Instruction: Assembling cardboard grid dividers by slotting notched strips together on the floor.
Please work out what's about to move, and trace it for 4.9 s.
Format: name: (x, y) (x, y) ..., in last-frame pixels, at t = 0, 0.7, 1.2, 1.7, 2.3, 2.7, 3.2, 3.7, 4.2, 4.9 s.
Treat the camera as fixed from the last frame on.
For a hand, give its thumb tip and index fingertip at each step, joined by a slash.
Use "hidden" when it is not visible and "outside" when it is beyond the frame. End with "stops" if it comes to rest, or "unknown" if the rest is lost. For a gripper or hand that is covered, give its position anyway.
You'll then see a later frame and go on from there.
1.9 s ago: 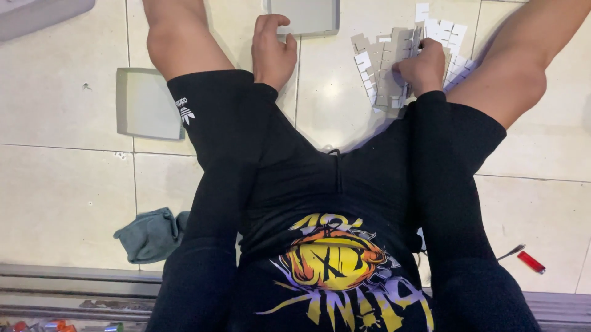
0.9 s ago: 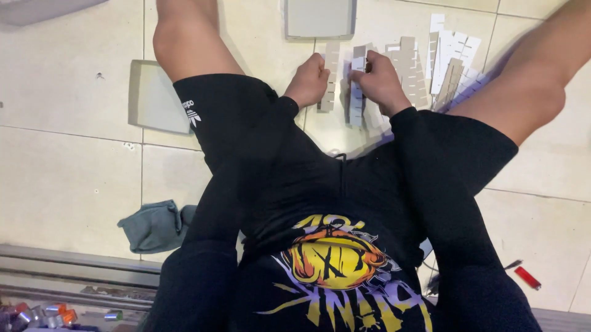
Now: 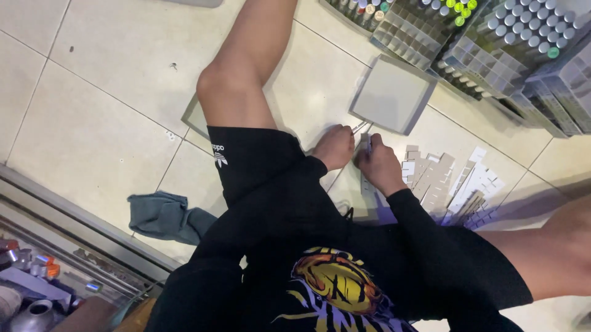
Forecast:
gray square tray: (392, 95) (392, 95) (390, 96) (388, 97) (385, 100) (388, 113) (388, 126) (387, 129) (383, 128) (381, 128)
stack of boxes with grid dividers: (565, 92) (565, 92) (581, 81) (584, 78) (581, 76) (580, 76) (584, 77) (585, 98) (583, 152) outside
brown notched cardboard strip: (354, 131) (397, 149) stops
white notched cardboard strip: (368, 152) (411, 175) stops
left hand: (352, 141)/(350, 138) (363, 128)/(360, 116) (357, 124)/(357, 116) (356, 124)/(353, 121) (353, 124)/(351, 122) (349, 131)/(349, 131) (355, 159)/(368, 152) (345, 155)/(351, 162) (344, 157)/(347, 164) (345, 163)/(350, 166)
right hand: (363, 154)/(370, 148) (501, 130)/(511, 126) (527, 136)/(530, 121) (544, 125)/(532, 117) (530, 123)/(563, 115) (530, 129)/(551, 112) (497, 106)/(506, 95) (530, 138)/(533, 142) (544, 186)/(545, 191) (494, 168)/(511, 169)

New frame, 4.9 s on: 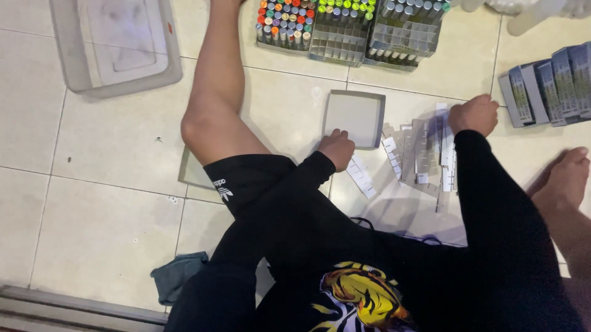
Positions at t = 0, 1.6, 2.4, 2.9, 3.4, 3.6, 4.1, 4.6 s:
gray square tray: (355, 120) (364, 127) (302, 104) (302, 90) (301, 85) (302, 87) (307, 89) (361, 112)
brown notched cardboard strip: (348, 121) (348, 121) (348, 121) (348, 121) (348, 121) (344, 128) (335, 140) (355, 85)
left hand: (336, 158)/(342, 159) (342, 152)/(344, 157) (303, 133)/(313, 133) (302, 117)/(304, 115) (292, 111)/(287, 104) (290, 107)/(284, 101) (291, 112)/(287, 102) (323, 123)/(322, 111)
right hand: (462, 112)/(477, 107) (469, 71)/(463, 9) (480, 41)/(477, 28) (344, 104)/(325, 89) (332, 115)/(318, 104) (336, 161)/(321, 144) (347, 143)/(347, 142) (369, 99)/(361, 82)

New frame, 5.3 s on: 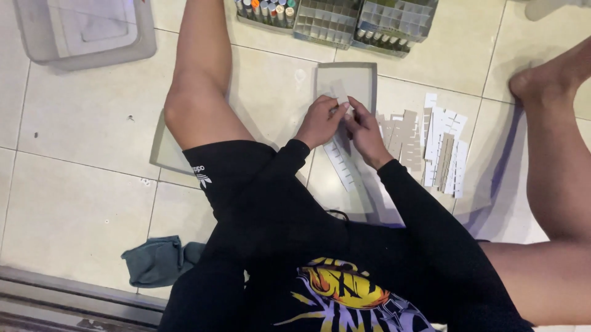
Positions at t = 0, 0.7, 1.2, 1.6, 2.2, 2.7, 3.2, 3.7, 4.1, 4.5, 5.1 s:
brown notched cardboard strip: (342, 100) (337, 109) (340, 134) (338, 126) (339, 118) (345, 116) (345, 119) (346, 121) (349, 118) (351, 114) (349, 121)
white notched cardboard strip: (340, 166) (339, 157) (374, 169) (361, 137) (361, 134) (408, 139) (406, 136) (404, 134) (395, 142) (393, 138) (389, 141)
left hand: (343, 103)/(341, 111) (335, 113)/(331, 122) (334, 137)/(330, 147) (334, 131)/(335, 136) (332, 128)/(335, 120) (340, 117)/(336, 133) (340, 125)/(344, 128) (338, 125)/(344, 124) (341, 122)/(345, 127) (342, 120)/(342, 133) (340, 126)/(345, 127)
right hand: (347, 115)/(347, 97) (340, 167)/(347, 156) (372, 167)/(376, 158) (370, 137)/(376, 123) (355, 138)/(370, 132) (411, 153)/(413, 153) (407, 152)/(411, 149) (417, 148)/(416, 151) (393, 150)/(403, 151) (389, 150)/(402, 147) (388, 155)/(398, 147)

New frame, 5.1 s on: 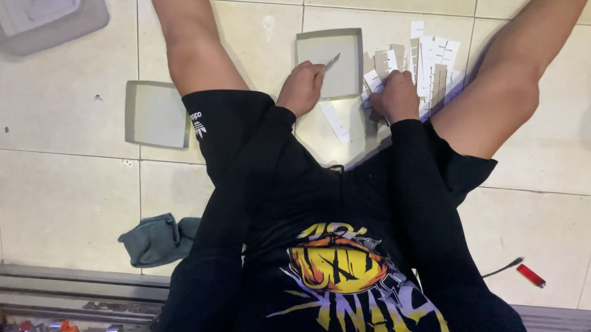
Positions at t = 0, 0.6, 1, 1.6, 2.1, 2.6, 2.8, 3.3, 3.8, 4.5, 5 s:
gray square tray: (330, 64) (330, 64) (330, 64) (334, 58) (355, 32) stops
brown notched cardboard strip: (327, 66) (318, 67) (317, 54) (303, 43) (312, 71) (313, 72) (313, 74) (314, 75) (319, 80) stops
white notched cardboard strip: (375, 85) (378, 68) (338, 37) (356, 33) (368, 6) (323, 57) (318, 60) (319, 63) (322, 74) (327, 81) (323, 84)
left hand: (319, 74)/(325, 76) (314, 75)/(317, 72) (314, 64)/(315, 61) (299, 53)/(303, 50) (305, 75)/(304, 93) (306, 77)/(305, 84) (305, 80)/(304, 85) (306, 82)/(305, 87) (313, 84)/(310, 88) (315, 86)/(312, 90) (311, 85)/(306, 97)
right hand: (376, 100)/(387, 91) (391, 84)/(390, 86) (355, 56)/(354, 52) (367, 46)/(360, 46) (377, 22)/(377, 14) (329, 72)/(330, 66) (326, 73)/(327, 67) (325, 75)/(327, 71) (330, 78)/(332, 75) (334, 79)/(335, 78) (334, 80)/(335, 85)

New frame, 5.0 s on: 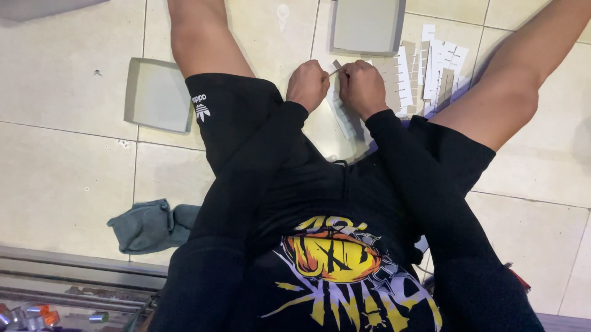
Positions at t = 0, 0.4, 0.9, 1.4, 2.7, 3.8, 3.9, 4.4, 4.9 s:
white notched cardboard strip: (341, 71) (343, 74) (354, 82) stops
white notched cardboard strip: (341, 117) (341, 117) (339, 108) (338, 98) (336, 75) (347, 87) stops
white notched cardboard strip: hidden hidden hidden hidden hidden (403, 64) (403, 64) (391, 75) (349, 73)
left hand: (321, 77)/(316, 88) (323, 81)/(319, 70) (314, 84)/(313, 85) (319, 83)/(311, 92) (320, 76)/(314, 90) (319, 82)/(317, 79) (320, 82)/(316, 78) (316, 78)/(314, 74) (313, 74)/(307, 89)
right hand: (345, 73)/(346, 78) (347, 82)/(352, 74) (345, 107)/(347, 101) (342, 102)/(349, 100) (342, 80)/(344, 81) (395, 100)/(401, 95) (396, 100)/(402, 99) (396, 90)/(399, 94) (353, 89)/(358, 71)

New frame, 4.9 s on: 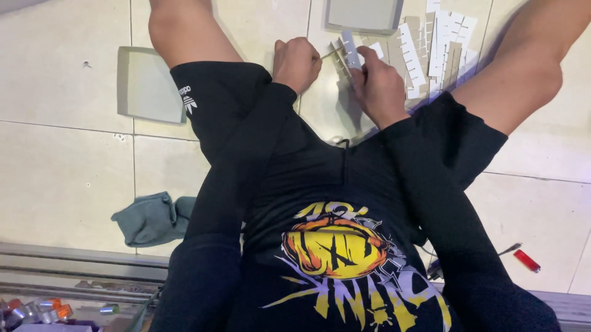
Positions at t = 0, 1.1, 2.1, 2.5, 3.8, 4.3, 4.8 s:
white notched cardboard strip: (352, 53) (336, 67) (342, 76) stops
white notched cardboard strip: hidden hidden hidden hidden (414, 48) (346, 69) (329, 65)
left hand: (313, 56)/(307, 72) (317, 58)/(314, 70) (314, 65)/(316, 62) (312, 68)/(315, 60) (309, 68)/(312, 61) (305, 62)/(306, 73) (305, 59)/(305, 72)
right hand: (356, 70)/(361, 51) (335, 78)/(332, 55) (385, 33)/(386, 38) (377, 68)/(386, 56) (419, 68)/(424, 58) (350, 70)/(353, 73) (334, 76)/(338, 84)

